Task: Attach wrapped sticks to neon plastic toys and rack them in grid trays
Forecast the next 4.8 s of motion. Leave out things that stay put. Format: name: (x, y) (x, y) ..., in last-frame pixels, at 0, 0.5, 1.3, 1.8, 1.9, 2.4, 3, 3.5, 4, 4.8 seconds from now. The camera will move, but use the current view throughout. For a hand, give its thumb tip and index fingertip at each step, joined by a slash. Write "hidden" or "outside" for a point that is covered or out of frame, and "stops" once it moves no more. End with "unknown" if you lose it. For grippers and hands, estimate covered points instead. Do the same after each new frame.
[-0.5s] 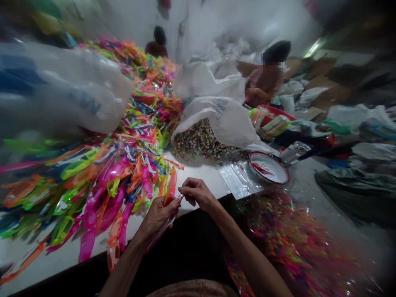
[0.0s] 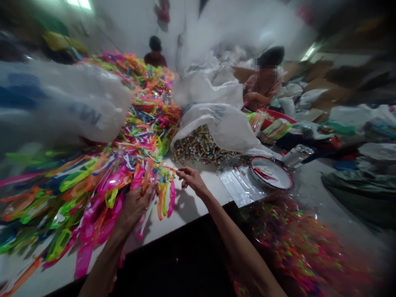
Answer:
orange plastic toy: (146, 181) (154, 183) (166, 235) (166, 242) (166, 242) (173, 234) hidden hidden hidden hidden
small wrapped stick: hidden (189, 164) (185, 206) (189, 212) (189, 213) (189, 219) hidden hidden hidden hidden
pile of neon plastic toys: (102, 191) (102, 191) (102, 191) (102, 191) (102, 191) (102, 191) (102, 191) (115, 189) (121, 182) (124, 156)
left hand: (158, 187)/(152, 200) (153, 181)/(165, 182) (185, 222)/(180, 219) (188, 221)/(185, 226) (187, 221)/(185, 226) (189, 221)/(183, 237) (161, 190)/(158, 195) (141, 228)/(133, 208) (125, 215)/(108, 194) (126, 194)/(124, 172)
right hand: (177, 173)/(177, 174) (188, 168)/(187, 169) (189, 202)/(185, 203) (191, 204)/(189, 212) (191, 204)/(191, 213) (188, 210)/(192, 220) (180, 178)/(178, 181) (189, 180)/(190, 179) (140, 207)/(152, 182) (129, 184)/(147, 165)

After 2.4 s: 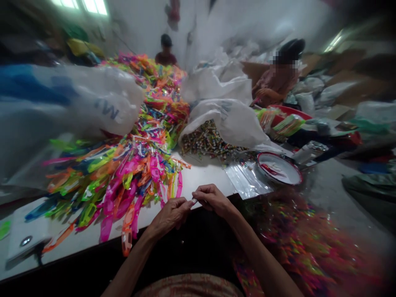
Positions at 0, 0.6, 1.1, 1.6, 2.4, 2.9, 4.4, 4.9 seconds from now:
pile of neon plastic toys: (124, 177) (124, 177) (128, 174) (132, 169) (133, 147) (138, 152) (136, 159) (136, 159)
left hand: (193, 201)/(188, 215) (170, 175)/(167, 180) (151, 207)/(145, 190) (138, 197)/(125, 178) (139, 180)/(137, 160) (97, 179)/(72, 170) unknown
right hand: (193, 193)/(196, 202) (186, 166)/(185, 170) (195, 171)/(196, 171) (151, 191)/(162, 169) (142, 171)/(157, 155) (132, 192)/(143, 171) (135, 220)/(139, 212) (138, 220)/(138, 212)

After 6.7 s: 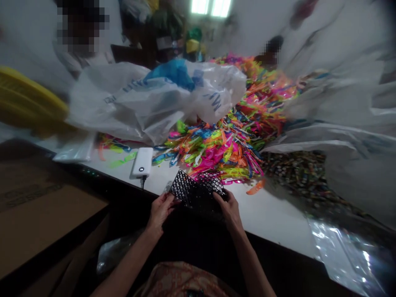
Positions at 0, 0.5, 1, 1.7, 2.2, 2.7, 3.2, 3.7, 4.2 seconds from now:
stack of black grid trays: (198, 190) (211, 190) (216, 189) (222, 192) (223, 200) (206, 194) (208, 192) (226, 189) (218, 197)
white paper slip: (173, 201) (180, 191) (183, 191) (239, 200) (263, 200) (288, 201) stops
left hand: (176, 195)/(175, 193) (181, 201)/(179, 198) (185, 192)/(180, 182) (244, 204)/(242, 195) (220, 215)/(231, 195) (193, 207)/(209, 199) unknown
right hand: (216, 192)/(221, 187) (198, 192)/(193, 185) (230, 182)/(229, 182) (254, 203)/(249, 202) (257, 207)/(264, 199) (226, 192)/(234, 193) (223, 185)/(220, 190) (231, 189)/(240, 182) (216, 210)/(224, 198)

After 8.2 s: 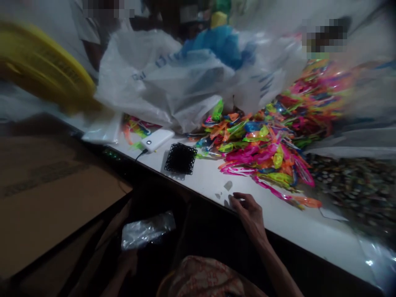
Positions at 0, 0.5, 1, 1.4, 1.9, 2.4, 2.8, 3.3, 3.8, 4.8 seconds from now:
stack of black grid trays: hidden (200, 215) (235, 196) (217, 170) (220, 179) (221, 190) (234, 198) (211, 182) (196, 162) (196, 166)
left hand: (158, 236)/(157, 232) (190, 227)/(186, 196) (232, 189)/(224, 183) (209, 167)/(211, 162) (212, 176)/(215, 169) (213, 185)/(218, 181) (229, 182)/(227, 184) (198, 171)/(191, 166) (182, 169)/(179, 163) unknown
right hand: (231, 197)/(233, 196) (243, 210)/(230, 196) (252, 222)/(258, 188) (277, 219)/(272, 194) (299, 219)/(292, 211) (298, 219)/(293, 210) (260, 201)/(253, 194) (225, 182)/(232, 170) (194, 170)/(210, 154) (236, 215)/(239, 207)

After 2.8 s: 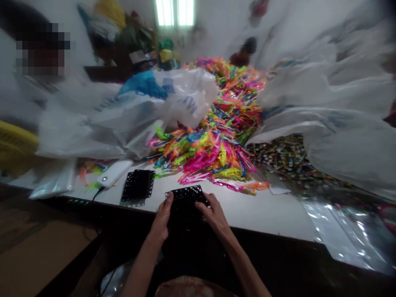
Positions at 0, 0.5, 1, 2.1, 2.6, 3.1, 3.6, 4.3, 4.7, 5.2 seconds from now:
stack of black grid trays: (186, 206) (168, 198) (152, 183) (153, 187) stops
stack of black grid trays: hidden hidden hidden hidden hidden (127, 276) (157, 221) (123, 161) (127, 164) (135, 167)
single black grid tray: hidden hidden hidden hidden hidden hidden hidden hidden (156, 166) (226, 210)
left hand: (174, 193)/(179, 195) (148, 192)/(147, 188) (131, 196)/(132, 189) unknown
right hand: (201, 202)/(198, 197) (172, 194)/(183, 180) (146, 192)/(162, 172) (190, 222)/(197, 212) (190, 219)/(196, 212) (170, 240)/(175, 222) (161, 217)/(163, 208) (137, 160)/(139, 162) (167, 155)/(166, 159) (241, 202)/(236, 204)

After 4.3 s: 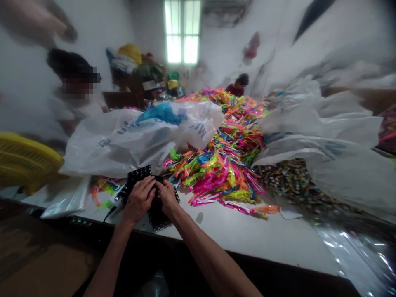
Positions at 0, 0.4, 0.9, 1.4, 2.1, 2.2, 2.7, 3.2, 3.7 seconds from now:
stack of black grid trays: (142, 181) (141, 183) (148, 187) stops
single black grid tray: hidden (171, 187) (241, 236) (237, 224) (231, 226) (233, 226) (232, 228) (229, 229) (233, 227)
pink plastic toy with white strip: hidden hidden (237, 208) (237, 208) (240, 208) (242, 211) (232, 204) (219, 209) (209, 204)
left hand: (154, 190)/(157, 180) (150, 192)/(155, 186) (210, 217)/(218, 208) (228, 232)/(231, 217) (216, 219)/(227, 218) (218, 220)/(228, 217) (224, 229)/(221, 208) (217, 226)/(219, 209) (224, 213)/(221, 209)
right hand: (155, 180)/(156, 183) (182, 176)/(180, 180) (256, 226)/(251, 229) (259, 235)/(258, 230) (266, 219)/(257, 214) (268, 223)/(260, 219) (237, 213)/(235, 212) (226, 211)/(223, 211) (268, 207)/(257, 199)

